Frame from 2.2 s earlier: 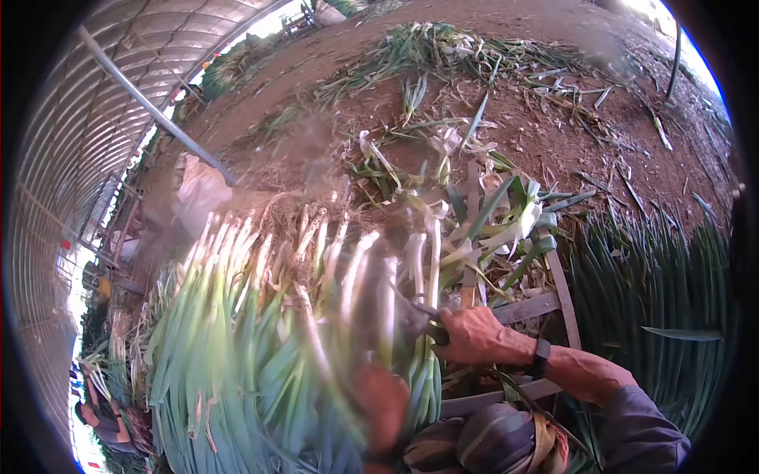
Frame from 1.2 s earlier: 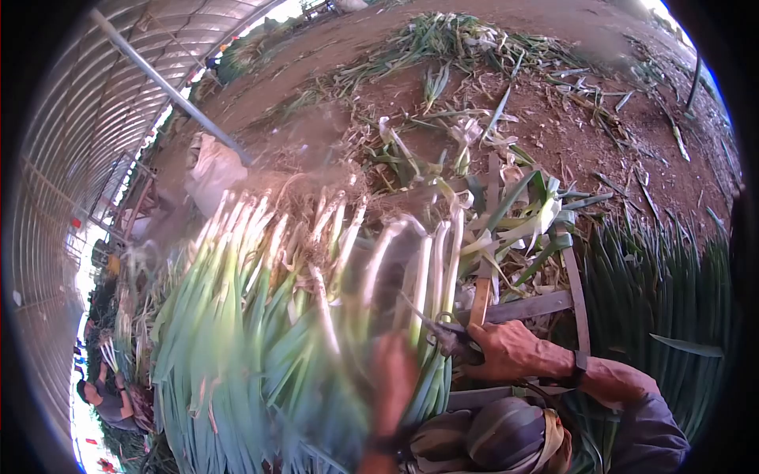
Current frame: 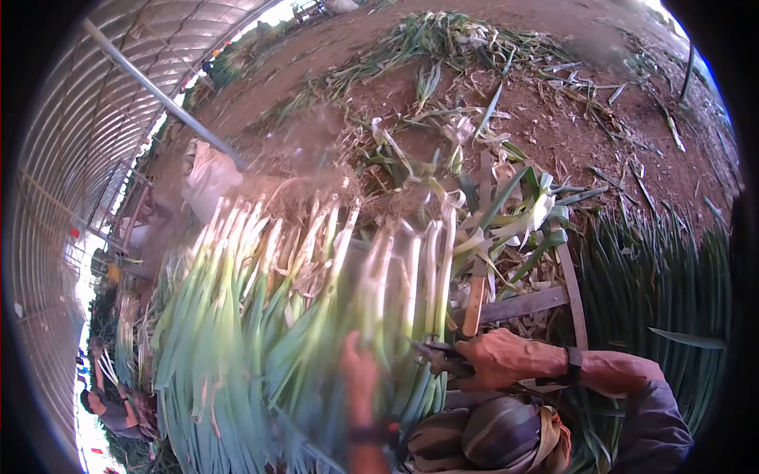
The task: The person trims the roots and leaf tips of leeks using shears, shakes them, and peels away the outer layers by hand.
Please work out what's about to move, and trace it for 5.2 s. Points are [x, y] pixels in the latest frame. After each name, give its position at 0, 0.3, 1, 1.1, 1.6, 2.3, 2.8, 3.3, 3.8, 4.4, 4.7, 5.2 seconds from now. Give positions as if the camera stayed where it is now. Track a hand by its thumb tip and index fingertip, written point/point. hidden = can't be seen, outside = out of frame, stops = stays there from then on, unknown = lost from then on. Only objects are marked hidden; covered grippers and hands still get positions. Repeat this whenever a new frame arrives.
dark metal shears: [441, 358] [439, 340] [434, 279] [435, 280] [427, 351] [417, 332] [425, 283] [420, 316] [395, 352] [406, 350] [407, 324] [402, 333]
curved leek: [368, 322] hidden hidden hidden [354, 330] [360, 322] [370, 317] [386, 324] [367, 326] stops
leek with brownish stem: [377, 326] [379, 321] [385, 309] [387, 308] [390, 328] [390, 328] hidden hidden hidden hidden hidden hidden
left hand: [362, 353]/[356, 334] [367, 348]/[365, 327] [390, 336]/[379, 329] [395, 335]/[381, 329] [357, 362]/[342, 355] [370, 354]/[355, 344] [376, 350]/[363, 344] [384, 366]/[369, 357] [348, 343]/[338, 330] [355, 344]/[346, 332] [357, 341]/[346, 330] [349, 339]/[341, 332]
right hand: [458, 387]/[471, 360] [453, 364]/[460, 341] [435, 305]/[452, 288] [437, 308]/[454, 291] [443, 378]/[455, 355] [431, 358]/[446, 338] [429, 310]/[448, 295] [433, 344]/[440, 320] [409, 374]/[429, 355] [420, 375]/[436, 353] [419, 351]/[431, 328] [413, 358]/[405, 339]

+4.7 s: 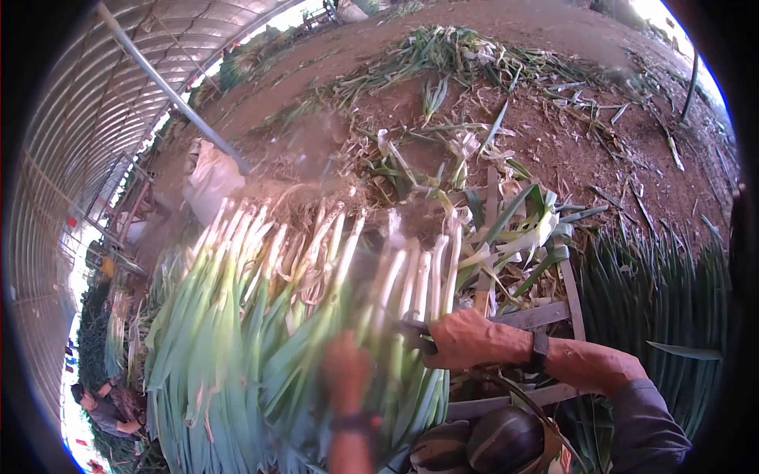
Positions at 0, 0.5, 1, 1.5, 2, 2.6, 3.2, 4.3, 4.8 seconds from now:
dark metal shears: [415, 335] [409, 344] [415, 299] [424, 302] [396, 351] [395, 341] [394, 325] [443, 339] [474, 328]
long leek: [336, 293] [336, 293] [336, 293] [336, 293] [335, 296] [339, 302] [342, 315] [362, 328] hidden
left hand: [359, 351]/[349, 340] [351, 348]/[343, 341] [351, 352]/[343, 341] [366, 370]/[353, 362] [330, 335]/[320, 322] [335, 346]/[321, 339] [347, 364]/[333, 350] [369, 366]/[352, 349] [420, 335]/[376, 320]
right hand: [427, 362]/[438, 340] [420, 369]/[412, 350] [422, 321]/[415, 310] [434, 326]/[432, 315] [409, 375]/[423, 355] [407, 369]/[421, 354] [405, 347]/[400, 327] [457, 369]/[470, 344] [484, 363]/[499, 339]

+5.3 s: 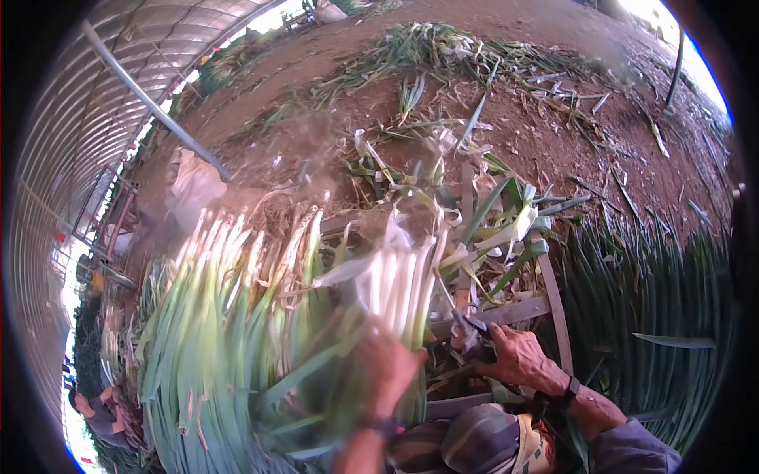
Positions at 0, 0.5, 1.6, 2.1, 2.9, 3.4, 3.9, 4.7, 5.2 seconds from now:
dark metal shears: [470, 328] [496, 322] [493, 316] [494, 324] [499, 334] [497, 322] stops
bunch of unpeeled leeks: hidden hidden hidden hidden [277, 328] [286, 293] [296, 291] [352, 319] [344, 311]
right hand: [478, 368]/[493, 332] [501, 356]/[512, 317] [499, 350]/[509, 311] [495, 349]/[505, 320] [506, 369]/[519, 328] [501, 367]/[517, 321] stops

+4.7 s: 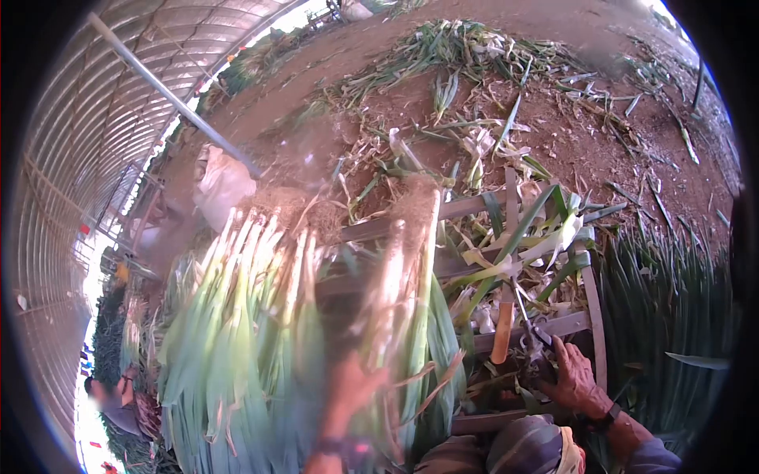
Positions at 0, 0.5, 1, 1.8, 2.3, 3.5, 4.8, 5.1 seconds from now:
dark metal shears: [537, 338] [538, 341] [538, 339] [530, 355] [517, 383] [496, 278] [478, 285] [473, 275]
bunch of unpeeled leeks: [391, 332] [383, 322] [358, 320] hidden hidden hidden hidden hidden
pair of thick leeks: hidden hidden [421, 304] [437, 306] [437, 307] [435, 298] [447, 307] [449, 304]
left hand: [395, 369]/[354, 349] [381, 340]/[353, 320] [373, 321]/[352, 313] [456, 339]/[439, 332] [456, 338]/[437, 334] [452, 342]/[434, 331] [453, 335]/[437, 330] [453, 333]/[439, 325]
right hand: [538, 386]/[559, 336] [538, 387]/[560, 336] [539, 385]/[559, 337] [542, 402]/[550, 354] [533, 425]/[534, 373] [505, 309]/[507, 281] [492, 316]/[485, 275] [482, 293]/[476, 262]

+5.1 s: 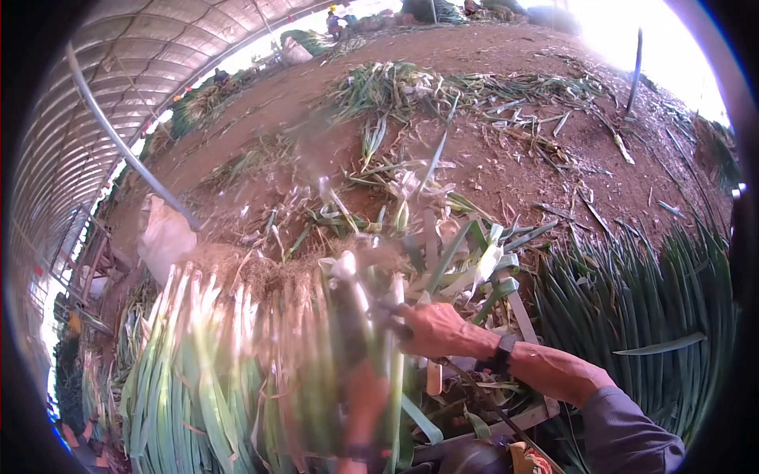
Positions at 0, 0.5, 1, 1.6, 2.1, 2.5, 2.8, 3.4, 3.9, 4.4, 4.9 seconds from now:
dark metal shears: [391, 318] [433, 398] [416, 375] [397, 323] [397, 373] [394, 412] [395, 414] [393, 414] [381, 394] [387, 394] [377, 357]
pair of thick leeks: [377, 346] [370, 365] [370, 357] [378, 354] [390, 362] stops
straight leek: [320, 355] [320, 355] [320, 355] [320, 355] [320, 355] [319, 369] [334, 372] [343, 371] [332, 371] [326, 375] [331, 366]
left hand: [386, 372]/[372, 366] [370, 374]/[352, 359] [373, 369]/[358, 360] [380, 379]/[367, 368] [358, 395]/[347, 388] [349, 407]/[338, 406] [362, 407]/[362, 403] [363, 419]/[371, 405] [364, 420]/[374, 406] [368, 433]/[372, 411] [371, 428]/[374, 411]
right hand: [402, 333]/[394, 305] [450, 429]/[437, 389] [436, 407]/[431, 366] [412, 352]/[407, 318] [421, 401]/[408, 367] [418, 436]/[408, 404] [418, 437]/[411, 410] [419, 441]/[413, 412] [400, 417]/[406, 390] [406, 419]/[412, 390] [388, 383]/[398, 355]

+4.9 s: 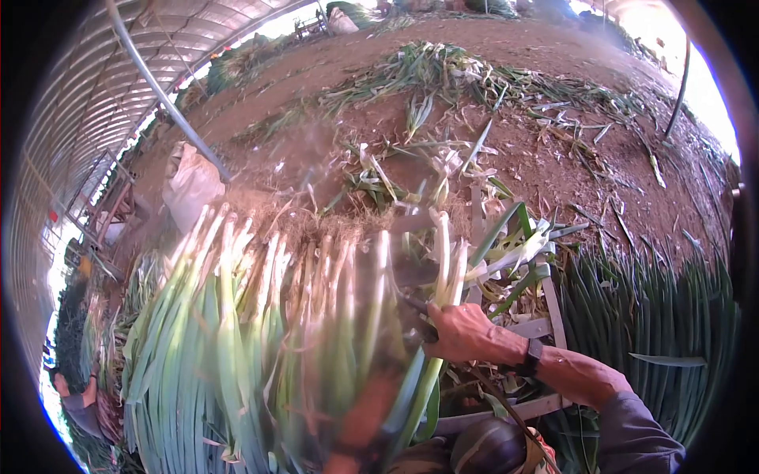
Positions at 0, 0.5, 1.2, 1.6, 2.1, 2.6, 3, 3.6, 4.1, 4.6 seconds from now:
dark metal shears: [419, 318] [416, 315] [442, 375] [427, 396] [418, 373] [402, 322] [423, 351] [402, 339] [401, 319] [401, 376]
straight leek: [374, 320] [366, 319] [394, 323] [373, 331] [367, 329] [368, 323] [414, 319] [405, 299] stops
thick leek: hidden hidden [345, 329] [345, 329] [345, 329] [345, 329] [345, 329] [349, 327] [358, 343] [357, 346]
left hand: [393, 394]/[398, 377] [372, 355]/[365, 335] [364, 375]/[354, 357] [349, 385]/[331, 368] [363, 389]/[349, 371] [358, 362]/[351, 351] [384, 374]/[378, 364] [357, 356]/[342, 343] [367, 392]/[352, 377] [343, 372]/[333, 371]
right hand: [426, 345]/[439, 318] [424, 343]/[431, 310] [467, 404]/[456, 366] [453, 422]/[442, 390] [437, 400]/[438, 369] [411, 350]/[422, 320] [438, 381]/[436, 348] [418, 366]/[414, 333] [412, 346]/[418, 316] [423, 401]/[419, 372]

